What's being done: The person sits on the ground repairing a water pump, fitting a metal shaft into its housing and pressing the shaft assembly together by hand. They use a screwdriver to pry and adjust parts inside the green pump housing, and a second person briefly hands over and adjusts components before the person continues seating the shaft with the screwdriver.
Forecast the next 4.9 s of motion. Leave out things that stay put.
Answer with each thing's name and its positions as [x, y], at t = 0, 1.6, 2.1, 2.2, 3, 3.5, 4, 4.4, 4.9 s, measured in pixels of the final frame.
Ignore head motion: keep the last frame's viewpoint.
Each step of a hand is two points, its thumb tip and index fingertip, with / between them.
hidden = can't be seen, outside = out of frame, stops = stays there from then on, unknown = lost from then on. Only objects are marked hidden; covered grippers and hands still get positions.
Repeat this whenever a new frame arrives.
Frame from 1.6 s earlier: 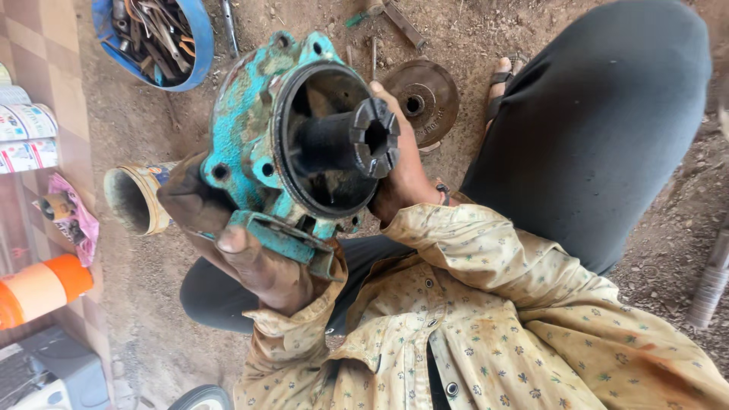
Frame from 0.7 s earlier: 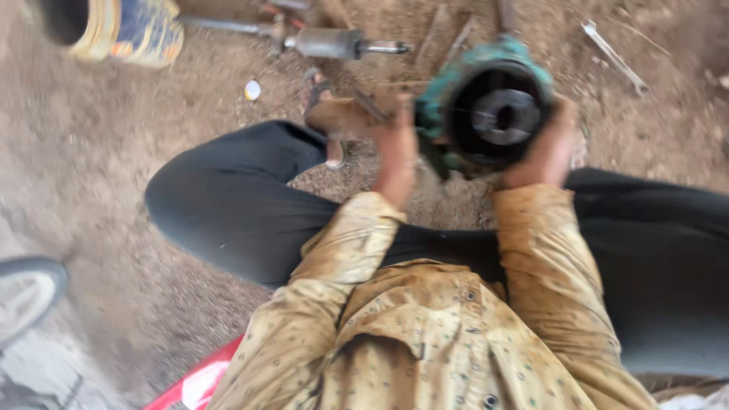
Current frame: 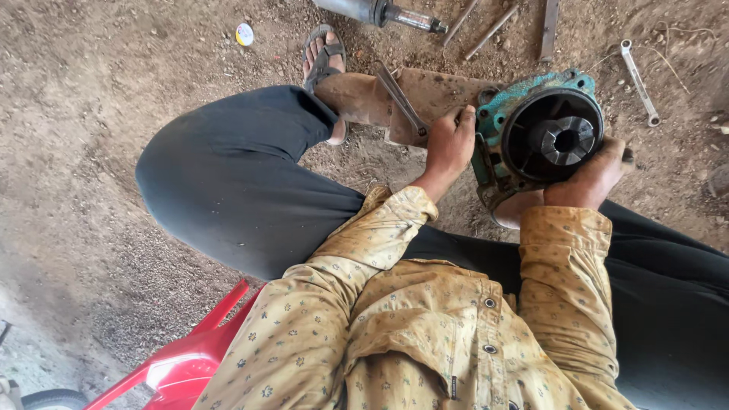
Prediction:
metal rotor shaft with threaded end: [359, 8] outside outside outside hidden outside outside [165, 5] [144, 3]
left hand: [471, 105]/[472, 121] outside outside outside unknown

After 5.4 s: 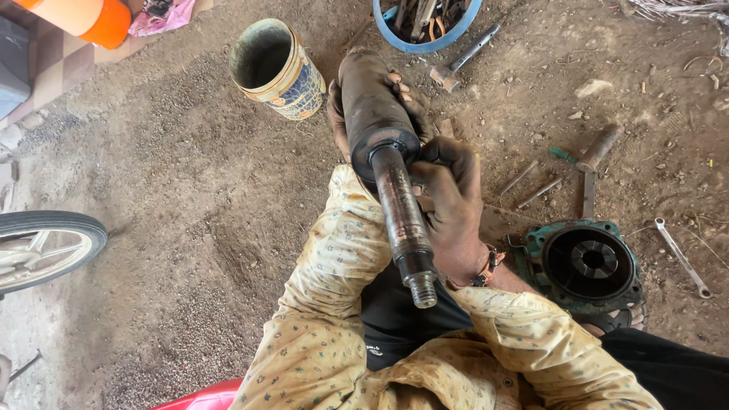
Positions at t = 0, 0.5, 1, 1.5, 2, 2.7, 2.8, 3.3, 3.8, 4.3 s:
metal rotor shaft with threaded end: [382, 139] [382, 138] [403, 124] [419, 123] [425, 120] [434, 122] [438, 124] [454, 127] [472, 174] [503, 201]
left hand: [330, 86]/[394, 79] [334, 93]/[390, 80] [347, 103]/[392, 89] [339, 102]/[391, 90] [344, 98]/[389, 90] [354, 97]/[401, 91] [359, 103]/[410, 98] [401, 106]/[422, 110] [442, 160]/[477, 157] [474, 202]/[506, 200]
right hand: [395, 193]/[413, 163] [411, 196]/[428, 169] [426, 180]/[446, 149] [431, 182]/[434, 150] [440, 185]/[436, 151] [471, 169]/[495, 140] [475, 175]/[521, 143] [513, 159]/[545, 119] [486, 179]/[486, 154] [504, 185]/[508, 173]

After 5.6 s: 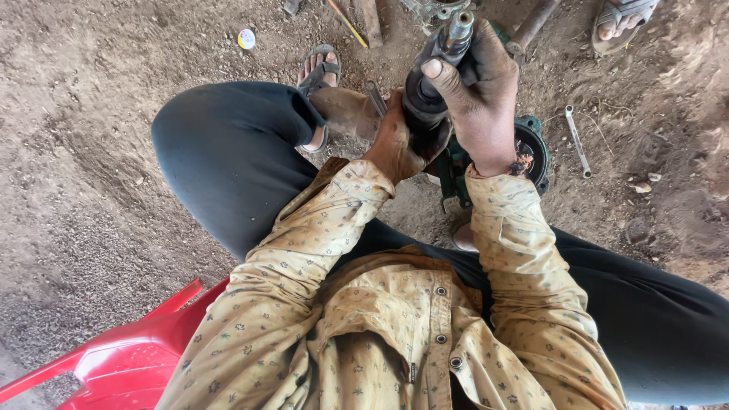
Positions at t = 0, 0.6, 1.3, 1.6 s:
metal rotor shaft with threaded end: [429, 89] [422, 94] [414, 75] [429, 83]
left hand: [396, 84]/[438, 97] [456, 118]/[399, 75] [428, 112]/[411, 59] [440, 121]/[424, 52]
right hand: [427, 68]/[440, 35] [426, 79]/[445, 66] [472, 102]/[471, 82] [460, 102]/[454, 80]

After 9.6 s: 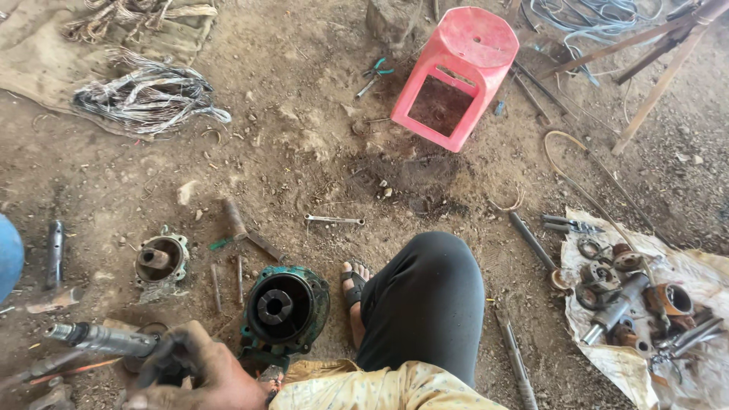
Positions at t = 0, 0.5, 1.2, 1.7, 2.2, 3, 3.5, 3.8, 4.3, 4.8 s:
metal rotor shaft with threaded end: [154, 345] [147, 347] [143, 345] [144, 345] [155, 363] [175, 322] [158, 356] [154, 361] [155, 344] [155, 348]
left hand: [158, 347]/[145, 342] [160, 341]/[146, 336] [178, 343]/[156, 332] [177, 339]/[147, 334] [195, 348]/[149, 349] [207, 320]/[148, 320] [193, 339]/[134, 351] [190, 347]/[135, 353] [190, 345]/[127, 348] [193, 347]/[141, 342]
right hand: [151, 403]/[161, 356] [164, 361]/[174, 401] [155, 356]/[153, 327] [161, 360]/[160, 333] [272, 265]/[239, 254] [295, 217]/[283, 237] [216, 324]/[199, 333] [152, 389]/[142, 392] [180, 375]/[172, 362] [171, 382]/[166, 351]

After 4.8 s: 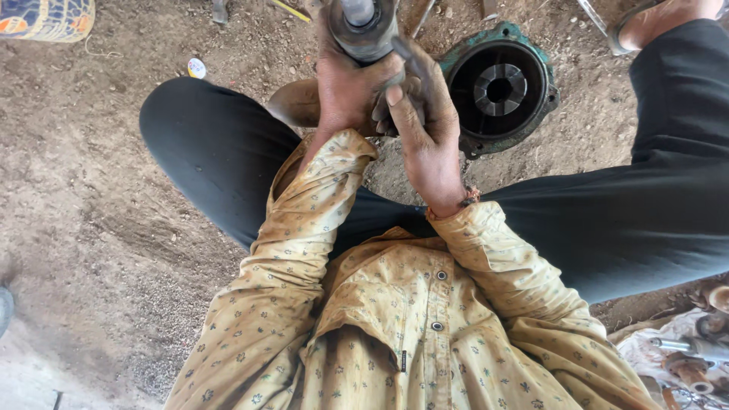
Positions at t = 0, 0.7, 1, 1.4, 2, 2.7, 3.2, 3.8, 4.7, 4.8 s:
metal rotor shaft with threaded end: [362, 23] [376, 24] [370, 23] [358, 33] [356, 30] [347, 43] [348, 48] [352, 45] [352, 42] [354, 39]
left hand: [397, 55]/[352, 1] [410, 58]/[367, 8] [409, 58]/[366, 11] [396, 64]/[341, 1] [396, 61]/[340, 2] [388, 65]/[334, 6] [385, 69]/[345, 20] [390, 65]/[347, 22] [390, 64]/[347, 22] [393, 62]/[355, 19]
right hand: [393, 88]/[402, 43] [359, 105]/[399, 30] [358, 125]/[380, 49] [356, 158]/[358, 92] [356, 156]/[349, 109] outside outside outside outside outside

